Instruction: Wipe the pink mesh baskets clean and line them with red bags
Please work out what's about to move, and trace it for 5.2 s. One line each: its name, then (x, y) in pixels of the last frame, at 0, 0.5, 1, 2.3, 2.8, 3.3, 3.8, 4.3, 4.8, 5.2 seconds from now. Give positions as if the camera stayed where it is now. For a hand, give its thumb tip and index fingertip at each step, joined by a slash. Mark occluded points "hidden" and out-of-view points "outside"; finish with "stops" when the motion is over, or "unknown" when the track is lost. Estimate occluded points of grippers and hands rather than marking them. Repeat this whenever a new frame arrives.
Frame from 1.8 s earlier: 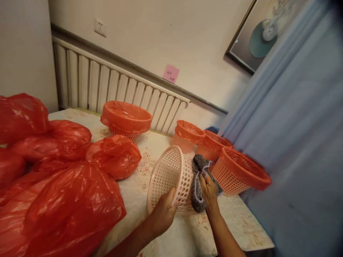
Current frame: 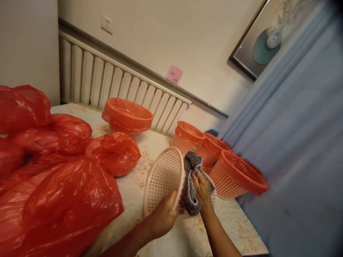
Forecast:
gray cloth with purple trim: (193, 181) (212, 194) (191, 186) (217, 198) (191, 197) (190, 179) (203, 184) (199, 200) (189, 172) (189, 176)
left hand: (182, 204)/(190, 197) (178, 203)/(187, 191) (181, 204)/(189, 195) (178, 207)/(187, 192) (181, 209)/(189, 200) (178, 210)/(187, 203) (178, 206)/(186, 196) (180, 204)/(188, 199) (175, 210)/(186, 196) (174, 215)/(183, 200)
right hand: (193, 172)/(189, 171) (214, 190)/(211, 192) (186, 184)/(181, 176) (218, 190)/(215, 190) (189, 197)/(185, 188) (188, 173)/(184, 169) (202, 177)/(199, 175) (198, 202)/(195, 201) (189, 166)/(185, 169) (189, 172)/(184, 172)

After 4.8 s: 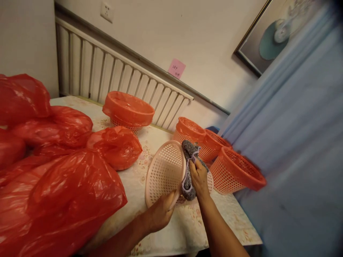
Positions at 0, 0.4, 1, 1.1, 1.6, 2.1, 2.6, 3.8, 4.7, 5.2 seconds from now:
unlined pink mesh basket: (177, 176) (178, 177) (193, 187) (195, 187) (191, 189) (190, 191) (196, 190) (189, 180) (189, 178) (195, 180)
gray cloth with purple trim: (191, 167) (191, 171) (201, 184) (200, 187) (209, 187) (213, 199) (200, 193) (208, 180) stops
left hand: (176, 203)/(187, 191) (174, 208)/(184, 194) (191, 207)/(195, 196) (193, 207)/(197, 195) (186, 217)/(188, 206) (185, 224)/(189, 210) (188, 217)/(187, 205) (184, 209)/(183, 198) (185, 209)/(182, 200) (195, 199)/(189, 196)
right hand: (191, 162)/(186, 164) (190, 167)/(185, 167) (198, 183)/(190, 180) (199, 185)/(191, 183) (215, 185)/(208, 185) (218, 203)/(213, 208) (204, 201)/(196, 193) (213, 185)/(208, 183) (212, 184)/(206, 180) (212, 185)/(208, 183)

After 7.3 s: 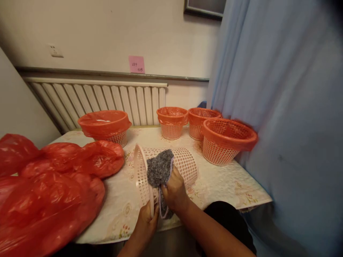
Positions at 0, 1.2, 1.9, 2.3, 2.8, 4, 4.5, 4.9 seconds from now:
gray cloth with purple trim: (161, 175) (155, 183) (179, 164) (191, 162) (161, 178) (158, 180) (180, 163) (191, 161)
left hand: (161, 204)/(166, 199) (158, 195)/(163, 188) (159, 205)/(163, 198) (157, 201)/(159, 192) (158, 192)/(160, 185) (158, 200)/(161, 192) (157, 206)/(161, 198) (156, 199)/(156, 187)
right hand: (165, 181)/(158, 181) (162, 193)/(153, 193) (184, 166)/(177, 163) (195, 161)/(191, 159) (166, 184)/(159, 183) (162, 189)/(152, 189) (185, 165)/(178, 160) (194, 161)/(188, 154)

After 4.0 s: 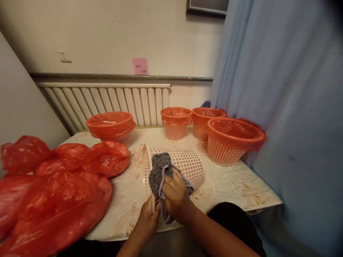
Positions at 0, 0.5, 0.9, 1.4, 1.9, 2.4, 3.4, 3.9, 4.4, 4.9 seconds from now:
gray cloth with purple trim: (163, 180) (185, 163) (195, 161) (164, 181) (197, 160) (165, 182) (197, 163) (165, 180) (199, 162) (165, 180)
left hand: (163, 200)/(166, 192) (163, 205)/(167, 197) (161, 198)/(161, 186) unknown
right hand: (167, 188)/(158, 188) (190, 164)/(183, 160) (199, 161)/(193, 154) (166, 190)/(160, 187) (200, 161)/(193, 155) (169, 188)/(163, 187) (201, 163)/(195, 157) (167, 190)/(161, 185) (201, 162)/(195, 156) (167, 188)/(160, 185)

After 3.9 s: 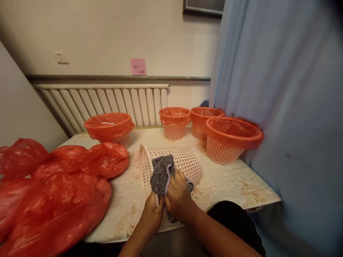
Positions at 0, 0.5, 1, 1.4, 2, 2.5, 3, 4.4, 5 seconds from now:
unlined pink mesh basket: (169, 171) (167, 175) (169, 172) (167, 177) (164, 176) (166, 174) (166, 176) (165, 171) (163, 174)
gray cloth with purple trim: (165, 180) (198, 161) (164, 180) (195, 162) (185, 166) (182, 166) (182, 167) (162, 182) (194, 162)
left hand: (166, 192)/(168, 185) (166, 201)/(168, 194) (166, 199)/(168, 191) (167, 208)/(171, 201) (161, 188)/(161, 177) (165, 197)/(166, 186) (165, 200)/(169, 193) (164, 194)/(166, 187) (165, 201)/(168, 194)
right hand: (166, 190)/(161, 185) (200, 161)/(194, 156) (166, 188)/(160, 186) (196, 162)/(191, 156) (188, 169)/(181, 163) (185, 168)/(178, 164) (184, 171)/(178, 167) (165, 191)/(160, 189) (196, 162)/(192, 159)

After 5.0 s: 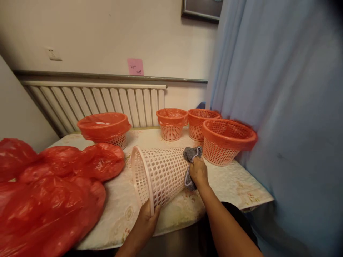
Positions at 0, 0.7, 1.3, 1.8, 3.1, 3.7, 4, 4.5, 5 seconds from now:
gray cloth with purple trim: (191, 163) (184, 165) (191, 164) (165, 178) (164, 178) (194, 163) (176, 170) (182, 166) (192, 164)
left hand: (162, 204)/(165, 196) (164, 209)/(169, 200) (163, 192)/(162, 178) (167, 198)/(168, 187) (169, 193)/(168, 181) (167, 202)/(170, 191) (166, 203)/(171, 194) (165, 211)/(173, 200) (165, 199)/(163, 181)
right hand: (194, 164)/(190, 161) (186, 167)/(180, 162) (193, 164)/(189, 161) (170, 184)/(164, 183) (168, 185)/(163, 186) (196, 163)/(192, 161) (179, 175)/(173, 172) (185, 168)/(179, 163) (193, 164)/(189, 160)

